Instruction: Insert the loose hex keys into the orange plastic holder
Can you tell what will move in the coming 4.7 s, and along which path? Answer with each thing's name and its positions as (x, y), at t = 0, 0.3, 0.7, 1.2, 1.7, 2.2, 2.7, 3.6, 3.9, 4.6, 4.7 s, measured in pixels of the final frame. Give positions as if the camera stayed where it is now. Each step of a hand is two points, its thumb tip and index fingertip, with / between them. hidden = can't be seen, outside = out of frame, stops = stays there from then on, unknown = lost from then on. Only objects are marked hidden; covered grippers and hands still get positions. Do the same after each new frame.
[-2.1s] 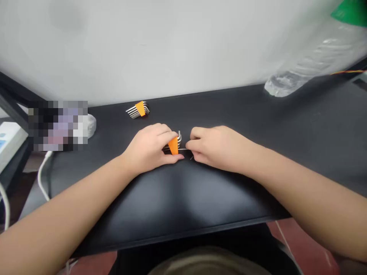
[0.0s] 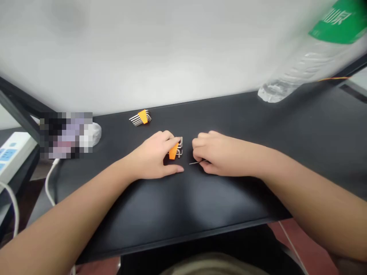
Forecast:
orange hex key holder: (173, 151) (176, 152) (177, 149) (178, 149) (173, 143) (174, 144) (175, 144) (175, 145) stops
small silver hex key: (194, 163) (191, 161) (188, 156) (187, 151) (186, 143) hidden hidden hidden hidden hidden hidden
thin silver hex key: hidden hidden hidden (206, 168) (206, 168) (206, 168) (189, 153) (187, 149) stops
left hand: (181, 165)/(183, 141) (179, 162)/(186, 143) (182, 160)/(183, 142) (184, 158)/(181, 141) (181, 151)/(177, 133) (182, 153)/(178, 135) (181, 153)/(177, 136) (181, 154)/(178, 137) stops
right hand: (204, 162)/(206, 167) (200, 162)/(202, 165) (197, 158)/(200, 162) (188, 151)/(188, 151) (185, 136)/(191, 139) (198, 153)/(200, 148) (199, 157)/(201, 160) (195, 151)/(194, 155) stops

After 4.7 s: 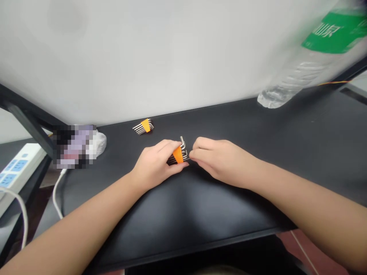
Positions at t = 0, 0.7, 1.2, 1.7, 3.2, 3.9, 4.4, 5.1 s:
orange hex key holder: (178, 155) (178, 155) (180, 156) (179, 157) (175, 154) (175, 154) (177, 160) (181, 167)
left hand: (185, 164)/(181, 146) (185, 167)/(183, 147) (186, 167)/(185, 148) (115, 127)/(101, 117) (180, 164)/(174, 152) (181, 165)/(175, 151) (184, 172)/(177, 155) (187, 181)/(188, 162)
right hand: (197, 159)/(194, 163) (187, 161)/(186, 165) (189, 161)/(193, 166) (191, 170)/(194, 167) (189, 157)/(184, 156) (185, 159)/(190, 163) (186, 155)/(186, 155) (186, 176)/(190, 164)

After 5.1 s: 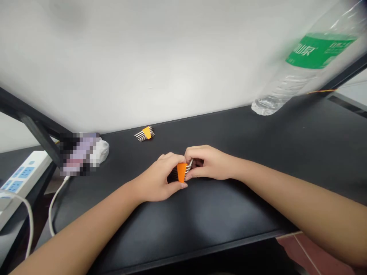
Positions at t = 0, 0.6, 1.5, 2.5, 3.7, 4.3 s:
orange hex key holder: (182, 172) (197, 140) (200, 134) stops
orange hex key holder: (147, 133) (150, 133) (179, 160) (174, 166) (168, 164) (167, 162)
left hand: (187, 185)/(188, 168) (155, 144)/(150, 130) (181, 170)/(181, 157) (175, 172)/(169, 168) (174, 170)/(165, 166) (174, 167)/(165, 163)
right hand: (187, 180)/(190, 169) (201, 144)/(198, 139) (181, 169)/(183, 155) (183, 162)/(185, 155) (189, 163)/(186, 156) (198, 160)/(198, 162)

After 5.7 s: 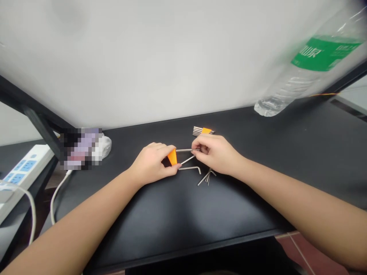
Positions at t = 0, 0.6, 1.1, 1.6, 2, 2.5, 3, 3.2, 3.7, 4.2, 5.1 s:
large silver hex key: (184, 150) (181, 153) (177, 147) (178, 148) (183, 152) (178, 148) hidden hidden hidden hidden hidden
long silver hex key: (188, 160) (188, 160) (187, 158) (183, 153) (188, 155) (183, 149) (182, 154) hidden hidden hidden hidden
medium silver hex key: (191, 168) (191, 168) (191, 168) (191, 168) (191, 168) (191, 168) (191, 168) (186, 170) (183, 157) stops
left hand: (179, 165)/(175, 154) (181, 169)/(179, 156) (178, 164)/(176, 148) (179, 165)/(177, 149) (182, 170)/(182, 153) (180, 164)/(178, 148) (181, 168)/(181, 148) (178, 165)/(176, 144) (177, 165)/(176, 144) (180, 167)/(178, 146) (182, 165)/(182, 151)
right hand: (197, 152)/(196, 153) (195, 157)/(186, 160) (197, 156)/(196, 159) (193, 156)/(189, 158) (189, 150)/(191, 145) (191, 149)/(187, 146) (189, 161)/(188, 157) (197, 171)/(200, 171) (194, 156)/(190, 159) (193, 154)/(187, 157) (188, 157)/(183, 152)

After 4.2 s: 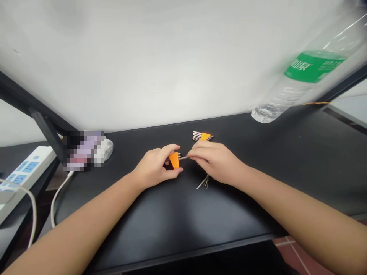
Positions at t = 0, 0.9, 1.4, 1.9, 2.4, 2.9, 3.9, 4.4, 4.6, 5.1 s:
small silver hex key: hidden hidden (195, 180) (195, 180) (195, 180) (195, 180) (193, 170) (188, 161) (185, 164) (184, 165)
left hand: (180, 170)/(179, 150) (182, 169)/(183, 154) (181, 166)/(179, 151) (183, 169)/(180, 154) (184, 168)/(180, 154) (183, 167)/(179, 154) (183, 169)/(179, 157) stops
right hand: (194, 157)/(187, 161) (189, 160)/(184, 156) (207, 180)/(207, 185) (196, 161)/(195, 164) (196, 160)/(190, 163) (196, 159)/(191, 162) (201, 173)/(201, 176) (194, 166)/(195, 166) (192, 167)/(190, 168) (189, 166)/(185, 170)

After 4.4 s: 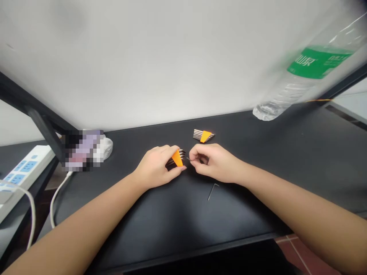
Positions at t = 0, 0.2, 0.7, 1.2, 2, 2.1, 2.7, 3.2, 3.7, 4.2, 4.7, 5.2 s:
small silver hex key: (201, 186) (201, 186) (201, 186) (201, 186) (194, 155) (194, 156) (185, 159) (187, 159) (186, 159) (188, 168) (183, 158) (183, 158)
left hand: (184, 168)/(180, 155) (185, 168)/(181, 155) (184, 171)/(182, 157) (184, 167)/(179, 156) (181, 165)/(178, 153) (181, 165)/(178, 154) (181, 166)/(179, 154) (181, 166)/(178, 154) (181, 166)/(179, 153) (181, 166)/(179, 153) (177, 164)/(173, 154) (179, 165)/(177, 151)
right hand: (195, 165)/(196, 165) (193, 166)/(190, 166) (190, 165)/(186, 169) (190, 161)/(188, 164) (198, 163)/(191, 161) (196, 160)/(189, 158) (194, 160)/(189, 160) (193, 162)/(190, 161) (190, 161)/(188, 161) (188, 162)/(188, 165) (192, 159)/(185, 158) (190, 158)/(184, 156)

